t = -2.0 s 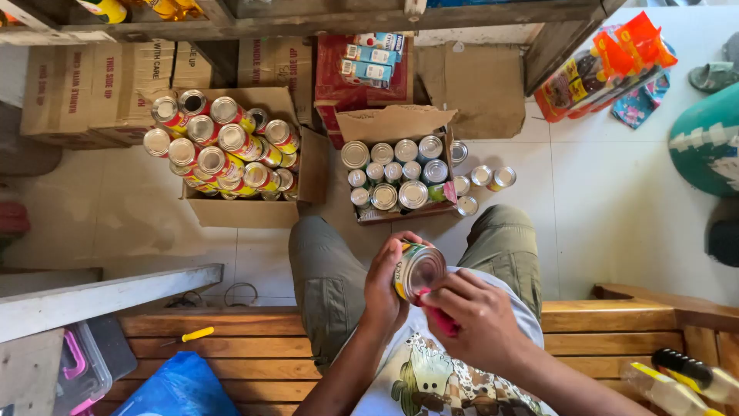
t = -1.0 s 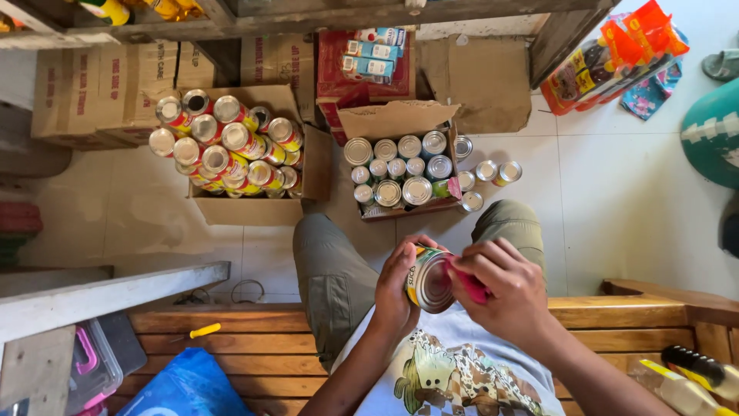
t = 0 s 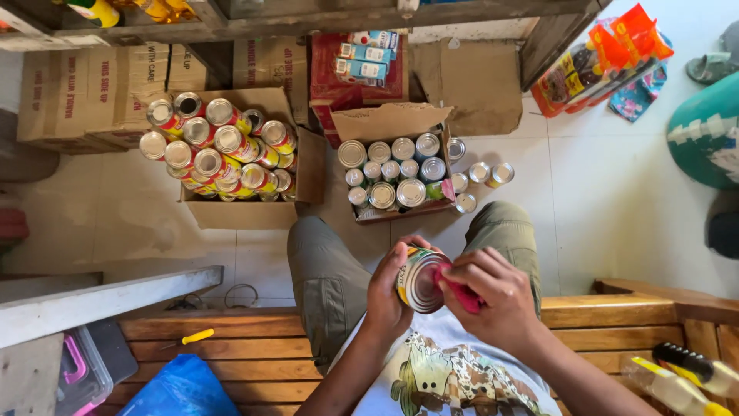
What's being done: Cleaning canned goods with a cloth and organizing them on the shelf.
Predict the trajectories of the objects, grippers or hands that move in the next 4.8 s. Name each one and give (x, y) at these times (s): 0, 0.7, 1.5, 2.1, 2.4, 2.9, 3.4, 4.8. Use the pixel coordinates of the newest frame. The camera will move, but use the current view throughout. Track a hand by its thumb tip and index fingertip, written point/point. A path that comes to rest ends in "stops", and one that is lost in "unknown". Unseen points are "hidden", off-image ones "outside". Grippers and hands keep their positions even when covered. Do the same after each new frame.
short green-labelled pineapple slices can: (423, 281) (424, 279) (423, 281) (429, 292) (420, 283) (420, 283) (424, 289) (427, 295)
pink cleaning cloth: (461, 292) (438, 301) (447, 312) (446, 300) (450, 314) (447, 316) (450, 316) (456, 287)
left hand: (400, 248)/(424, 247) (407, 250)/(427, 248) (403, 255)/(421, 250) (417, 262)/(435, 265) (403, 254)/(422, 256) (405, 252)/(423, 254) (409, 256)/(427, 262) (413, 261)/(433, 266)
right hand: (443, 286)/(447, 279) (423, 294)/(422, 289) (436, 311)/(432, 296) (432, 291)/(432, 286) (439, 305)/(436, 303) (440, 302)/(436, 301) (444, 307)/(440, 305) (440, 291)/(441, 278)

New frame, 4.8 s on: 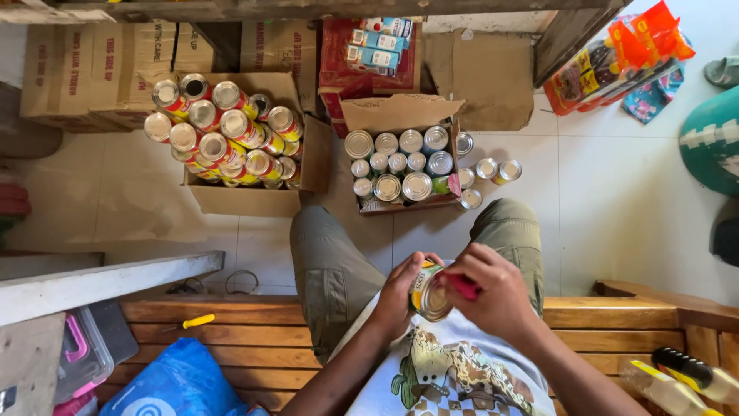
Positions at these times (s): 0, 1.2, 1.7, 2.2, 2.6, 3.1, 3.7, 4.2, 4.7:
short green-labelled pineapple slices can: (431, 291) (422, 254) (417, 265) (415, 262) (395, 249) (402, 261) (404, 256) (411, 263) (402, 251)
pink cleaning cloth: (461, 284) (467, 265) (456, 250) (456, 263) (435, 274) (440, 271) (441, 249) (445, 240) (440, 261)
left hand: (418, 256)/(438, 262) (410, 251)/(415, 223) (436, 284)/(414, 234) (450, 292)/(405, 234) (427, 269)/(386, 227) (432, 285)/(397, 237) (413, 264)/(392, 232) (429, 263)/(403, 235) (417, 249)/(396, 226)
right hand: (444, 288)/(446, 275) (458, 251)/(458, 238) (446, 233)/(448, 229) (450, 245)/(447, 233) (427, 252)/(425, 245) (438, 245)/(436, 241) (431, 231)/(434, 221) (441, 222)/(441, 221) (436, 238)/(437, 236)

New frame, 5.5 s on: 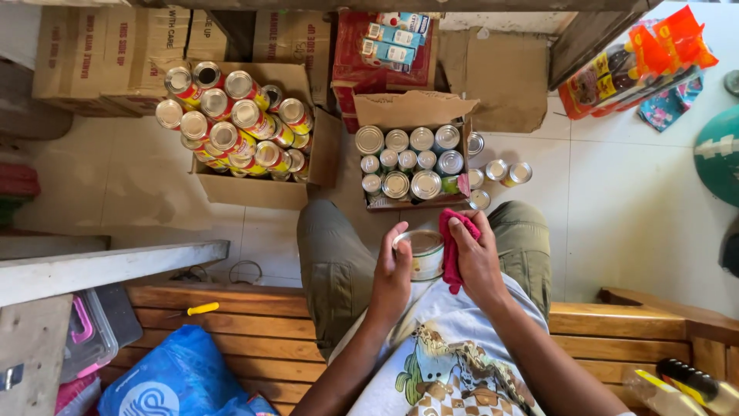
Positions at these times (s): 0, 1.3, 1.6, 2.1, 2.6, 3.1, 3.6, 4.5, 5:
pink cleaning cloth: (454, 245) (446, 246) (449, 250) (436, 263) (445, 267) (456, 261) (441, 263) (440, 267) (451, 263)
left hand: (403, 241)/(407, 225) (416, 243)/(408, 230) (406, 251)/(418, 223) (417, 234)/(400, 224) (412, 231)/(407, 224) (407, 239)/(414, 229) (424, 241)/(405, 228) (423, 241)/(405, 229) (415, 240)/(407, 223)
right hand: (452, 220)/(453, 215) (447, 223)/(445, 223) (441, 223)/(442, 222) (428, 242)/(432, 237) (436, 244)/(442, 240) (454, 232)/(453, 229) (436, 243)/(440, 237) (429, 254)/(440, 243) (434, 239)/(440, 232)

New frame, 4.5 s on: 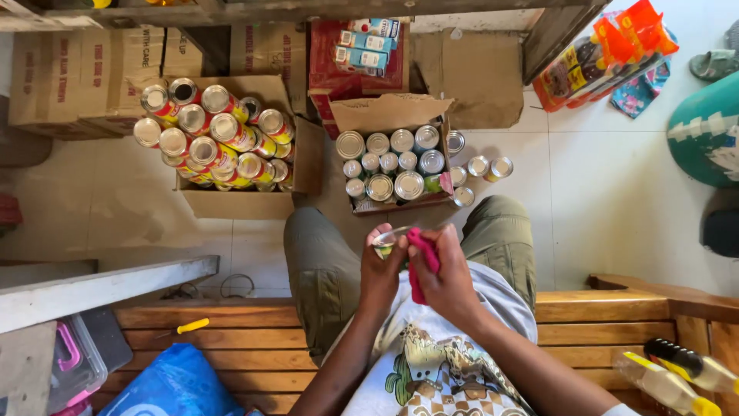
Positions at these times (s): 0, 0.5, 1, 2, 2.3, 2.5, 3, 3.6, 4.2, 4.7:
short green-labelled pineapple slices can: (394, 245) (395, 245) (409, 254) (399, 249) (408, 255) (409, 260) (418, 261) (418, 273) (412, 259) (399, 237)
pink cleaning cloth: (421, 261) (432, 257) (441, 247) (433, 259) (443, 241) (459, 241) (422, 293) (444, 265) (477, 235) (425, 250)
left hand: (404, 237)/(387, 227) (394, 237)/(387, 221) (382, 245)/(400, 220) (387, 238)/(399, 222) (431, 295)/(402, 220) (434, 300)/(398, 218) (435, 294)/(413, 226) (438, 303)/(416, 228) (430, 282)/(407, 223) (359, 227)/(412, 223)
right hand: (409, 250)/(420, 237) (413, 235)/(419, 227) (433, 221)/(433, 218) (422, 236)/(425, 234) (427, 223)/(425, 217) (447, 231)/(448, 219) (410, 296)/(401, 286) (436, 269)/(429, 259) (459, 223)/(464, 208) (413, 252)/(422, 243)

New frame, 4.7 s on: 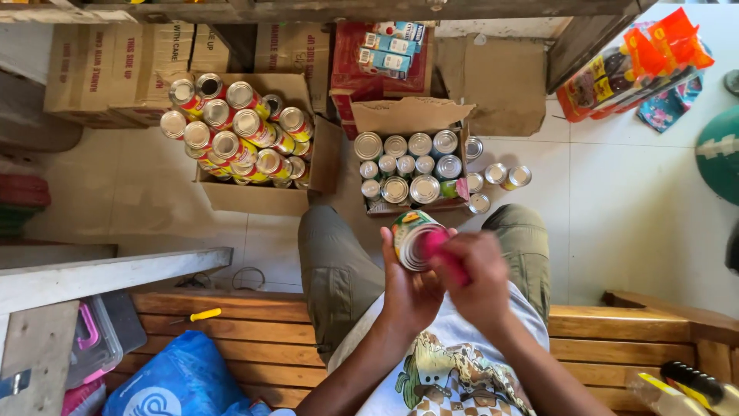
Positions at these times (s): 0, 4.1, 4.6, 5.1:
short green-labelled pineapple slices can: (417, 240) outside outside hidden
pink cleaning cloth: (445, 255) hidden hidden (565, 276)
left hand: (377, 228)/(431, 227) outside outside outside

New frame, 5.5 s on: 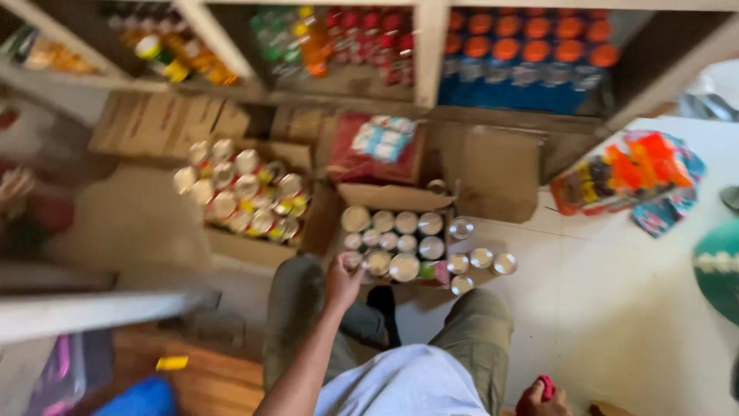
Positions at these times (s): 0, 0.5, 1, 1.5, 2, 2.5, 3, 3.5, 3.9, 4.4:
pink cleaning cloth: (545, 387) outside outside outside outside outside outside outside (537, 405) (427, 364)
short green-labelled fruit can: (404, 267) (404, 267) (404, 267) (404, 267) (404, 267) (404, 267) (404, 267) (384, 287) (407, 307) (391, 351)
left hand: (363, 267)/(352, 256) (357, 281)/(346, 275) (369, 295)/(356, 276) (391, 328)/(384, 308) (385, 315)/(398, 288) (377, 288)/(388, 270) (382, 290)/(408, 270) (391, 304)/(377, 271) (386, 316)/(400, 274) (372, 322)/(397, 317)
right hand: (542, 381)/(546, 391) (566, 411)/outside outside outside outside outside outside outside (570, 390)/(552, 373) (419, 349)/(423, 342)

